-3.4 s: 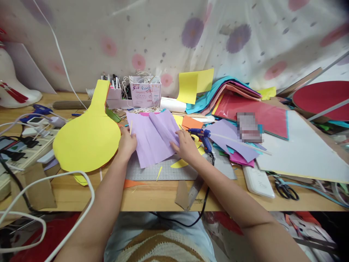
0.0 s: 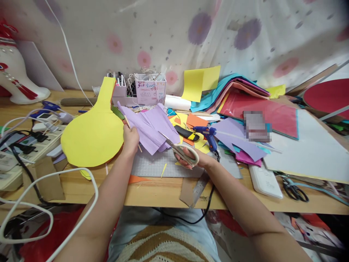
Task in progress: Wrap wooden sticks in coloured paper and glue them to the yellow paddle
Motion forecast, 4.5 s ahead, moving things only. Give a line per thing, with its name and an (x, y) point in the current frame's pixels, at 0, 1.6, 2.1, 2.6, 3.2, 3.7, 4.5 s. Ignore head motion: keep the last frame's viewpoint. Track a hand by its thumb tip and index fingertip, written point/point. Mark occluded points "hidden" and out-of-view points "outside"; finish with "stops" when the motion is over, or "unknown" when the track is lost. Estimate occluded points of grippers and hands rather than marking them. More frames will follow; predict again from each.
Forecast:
white-handled scissors: (181, 150) (169, 141) (173, 140) (176, 138) (173, 139) (171, 139) (173, 134)
bare wooden stick: hidden (131, 130) (138, 128) (136, 129) (139, 128) stops
right hand: (184, 149)/(179, 159) (173, 139)/(170, 150) (176, 134)/(169, 152) (181, 133)/(172, 151) (174, 135)/(173, 151) (171, 139)/(173, 146) (173, 127)/(171, 150)

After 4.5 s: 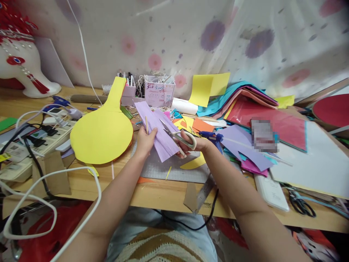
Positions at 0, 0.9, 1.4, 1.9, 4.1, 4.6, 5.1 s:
large purple paper sheet: (159, 130) (160, 131) (159, 129) (159, 129) (163, 137) (165, 140) (165, 140)
white-handled scissors: (182, 138) (173, 135) (172, 133) (171, 131) hidden (170, 128) (170, 128)
bare wooden stick: (148, 129) (147, 129) (147, 128) (147, 128) (140, 132) (143, 134) (145, 131)
right hand: (182, 131)/(178, 153) (172, 133)/(168, 143) unknown

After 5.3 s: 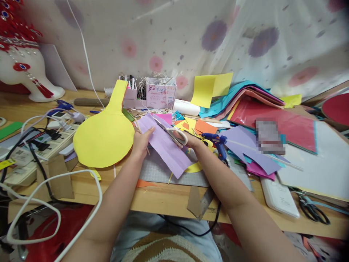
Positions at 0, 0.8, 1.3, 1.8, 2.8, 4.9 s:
large purple paper sheet: (165, 144) (166, 138) (169, 136) (179, 149) (169, 140) (233, 134)
purple paper strip: hidden hidden hidden (163, 148) (152, 146) (154, 148)
white-handled scissors: (173, 133) (166, 133) (164, 133) (167, 131) (196, 142) (196, 142)
bare wooden stick: (143, 137) (140, 134) (139, 135) hidden hidden (139, 127)
left hand: (155, 128)/(150, 125) (150, 127)/(145, 124) (148, 127)/(143, 125) (154, 129)/(148, 126) (146, 125)/(142, 124) (149, 126)/(146, 124)
right hand: (172, 130)/(171, 141) (162, 130)/(163, 140) (163, 132)/(158, 139) (164, 127)/(164, 137) (173, 149)/(179, 139) (263, 93)/(252, 93)

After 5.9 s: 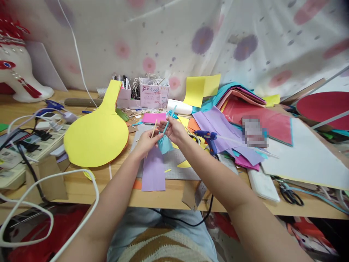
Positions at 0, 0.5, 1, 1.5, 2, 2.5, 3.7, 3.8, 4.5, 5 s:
purple paper strip: (153, 163) (153, 163) (153, 163) (153, 160) (167, 150) (165, 156) (167, 155) (168, 156) (165, 149) (164, 152)
bare wooden stick: (153, 132) (136, 112) (146, 131) (142, 138) (142, 135) hidden hidden hidden hidden (156, 137)
teal paper-wrapped stick: (168, 123) (173, 125) (167, 136) (169, 138) stops
teal paper scrap: (165, 142) (144, 120) (135, 109) stops
left hand: (165, 133)/(161, 135) (141, 116)/(140, 115) (148, 117)/(149, 122) (146, 128)/(147, 131) (142, 124)/(145, 126) unknown
right hand: (170, 117)/(168, 119) (171, 128)/(169, 132) (168, 141)/(165, 141) (158, 145)/(164, 144) (166, 139)/(168, 137) (164, 145)/(166, 140) (160, 151)/(160, 139) (160, 151)/(160, 140) (158, 146)/(161, 144) (165, 148)/(167, 150)

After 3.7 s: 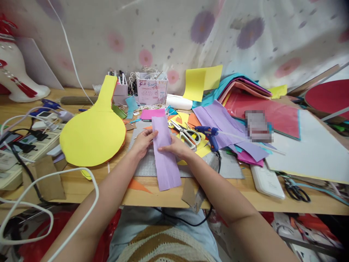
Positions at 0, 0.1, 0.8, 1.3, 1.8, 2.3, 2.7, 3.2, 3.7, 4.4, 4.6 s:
purple paper strip: (165, 153) (166, 153) (163, 147) (161, 149) (171, 152) (171, 154) (170, 157) (165, 157) (165, 157) (163, 164) (163, 164)
bare wooden stick: hidden hidden hidden (152, 134) (162, 145) (162, 145) (160, 150) (161, 147) (162, 147) (154, 151) (154, 151)
teal paper-wrapped stick: (166, 135) (166, 135) (166, 135) (166, 135) (166, 135) (166, 135) (166, 135) (166, 135) (166, 135) (164, 135) (158, 137)
left hand: (160, 131)/(157, 133) (160, 131)/(157, 133) (157, 127)/(152, 130) (147, 122)/(139, 118) (156, 148)/(155, 146) (152, 146)/(153, 146) (155, 141)/(155, 144) (159, 149)/(155, 154) (157, 151)/(158, 153) (157, 135)/(159, 132) (156, 127)/(158, 127)
right hand: (159, 149)/(158, 136) (158, 149)/(158, 137) (156, 144)/(159, 141) (163, 146)/(166, 148) (172, 144)/(175, 149) (176, 147)/(177, 147) (175, 149)/(176, 150) (171, 146)/(169, 148) (171, 147)/(169, 148) (169, 142)/(170, 142) (163, 141)/(162, 144)

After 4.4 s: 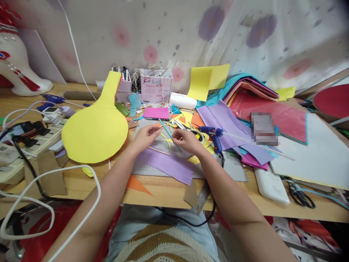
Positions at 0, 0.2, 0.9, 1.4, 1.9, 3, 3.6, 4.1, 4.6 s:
teal paper-wrapped stick: (170, 135) (164, 136) (150, 135) (156, 123) (155, 125) (159, 127) (173, 133) (178, 126) (170, 129)
left hand: (161, 134)/(163, 131) (160, 126)/(161, 126) (137, 115)/(142, 121) (157, 120)/(160, 124) (157, 122)/(156, 125) (162, 126)/(161, 128) (170, 132)/(171, 136) (164, 127)/(166, 131) (163, 133)/(164, 135)
right hand: (172, 141)/(173, 141) (167, 140)/(166, 144) (159, 142)/(161, 150) (163, 133)/(166, 140) (168, 138)/(167, 139) (174, 132)/(172, 134) (177, 128)/(177, 129) (184, 122)/(184, 126) (181, 123)/(181, 128)

